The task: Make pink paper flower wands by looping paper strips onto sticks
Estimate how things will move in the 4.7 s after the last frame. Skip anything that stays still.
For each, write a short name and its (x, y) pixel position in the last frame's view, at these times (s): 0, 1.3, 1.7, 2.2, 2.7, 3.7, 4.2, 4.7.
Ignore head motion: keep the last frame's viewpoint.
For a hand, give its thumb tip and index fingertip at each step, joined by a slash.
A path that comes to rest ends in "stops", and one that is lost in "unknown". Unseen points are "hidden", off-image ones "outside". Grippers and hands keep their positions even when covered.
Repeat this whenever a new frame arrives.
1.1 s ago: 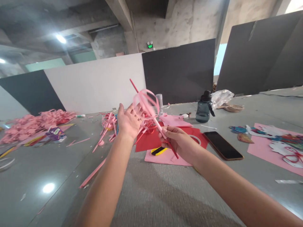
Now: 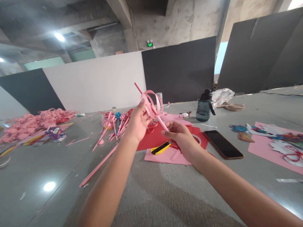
pink paper flower wand with red stick: (157, 116) (151, 122) (151, 124) (150, 123) (153, 121) stops
left hand: (145, 98)/(149, 100) (145, 103)/(145, 101) (145, 103)/(146, 101) (145, 103)/(143, 103) (146, 101)/(143, 102) (132, 102)/(132, 100) (138, 103)/(137, 103) (135, 106)/(135, 101)
right hand: (160, 132)/(166, 129) (158, 133)/(162, 137) (160, 133)/(157, 133) (157, 133)/(159, 134) (159, 136)/(167, 134) (162, 130)/(162, 137) (160, 132)/(160, 137) (159, 131)/(161, 139)

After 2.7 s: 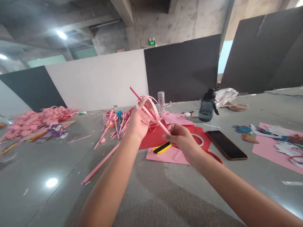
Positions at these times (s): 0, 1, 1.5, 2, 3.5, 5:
left hand: (149, 99)/(146, 101) (135, 100)/(135, 98) (140, 101)/(140, 101) (138, 104)/(137, 99) (128, 107)/(135, 100) (145, 105)/(146, 104)
right hand: (162, 135)/(169, 133) (165, 129)/(165, 136) (163, 131)/(163, 136) (162, 130)/(164, 138) (163, 127)/(163, 136) (162, 129)/(167, 141)

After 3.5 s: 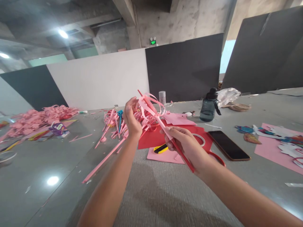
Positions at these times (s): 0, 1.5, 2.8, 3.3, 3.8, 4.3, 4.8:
pink paper flower wand with red stick: (160, 121) (160, 123) hidden (160, 138) (170, 149) (172, 182) (180, 195)
small white glue tube: hidden hidden hidden (188, 148) (188, 148) (188, 148) (194, 147)
left hand: (130, 106)/(137, 99) (147, 104)/(148, 104) unknown
right hand: (165, 127)/(165, 136) (164, 129)/(169, 141) (165, 142)/(160, 144) unknown

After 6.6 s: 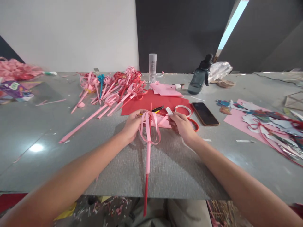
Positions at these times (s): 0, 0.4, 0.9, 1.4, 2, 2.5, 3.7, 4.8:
pink paper flower wand with red stick: (149, 144) (149, 144) (151, 145) (150, 147) (148, 149) (149, 150) (167, 151) (160, 157)
small white glue tube: (169, 112) (167, 115) (168, 114) (171, 114) (176, 113) (169, 118) hidden hidden
left hand: (152, 116)/(149, 114) (151, 116)/(150, 114) (153, 119)/(152, 116) (140, 118)/(143, 110) (143, 111)/(146, 108) (148, 117)/(147, 115) (154, 121)/(155, 115) (156, 127)/(159, 109)
right hand: (168, 114)/(172, 121) (166, 113)/(178, 124) (168, 118)/(174, 121) (170, 119)/(173, 120) (173, 119)/(174, 118) (165, 121)/(165, 119) (163, 120)/(162, 118) (159, 124)/(157, 110)

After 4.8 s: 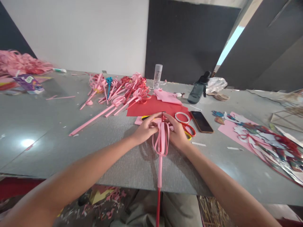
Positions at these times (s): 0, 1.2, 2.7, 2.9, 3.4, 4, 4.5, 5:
pink paper flower wand with red stick: (160, 156) (160, 159) (154, 142) (150, 134) (157, 128) (165, 128) (162, 132) (163, 133)
left hand: (160, 129)/(163, 113) (160, 124)/(161, 120) (151, 113)/(151, 111) (142, 106)/(142, 104) (144, 111)/(145, 114) (151, 117)/(152, 120) (156, 118)/(157, 121) unknown
right hand: (162, 127)/(161, 114) (164, 125)/(159, 116) (162, 122)/(162, 128) (155, 129)/(155, 135) (159, 130)/(160, 128) (169, 125)/(166, 126) (164, 131)/(161, 132) (164, 131)/(160, 132)

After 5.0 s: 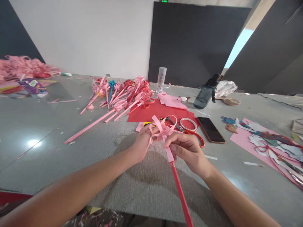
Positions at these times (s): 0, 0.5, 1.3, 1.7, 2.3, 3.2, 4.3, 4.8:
pink paper flower wand with red stick: (168, 148) (165, 145) (158, 145) (158, 147) (165, 151) (162, 152) (164, 145) (161, 125)
small white glue tube: hidden hidden hidden (179, 125) (182, 124) (192, 120) (210, 117) (218, 115)
right hand: (168, 145)/(164, 147) (202, 123)/(200, 124) (177, 134)/(176, 134) (182, 124)/(181, 126) (179, 123)/(183, 131) (196, 117)/(192, 122) (179, 127)/(176, 123) (215, 117)/(210, 115)

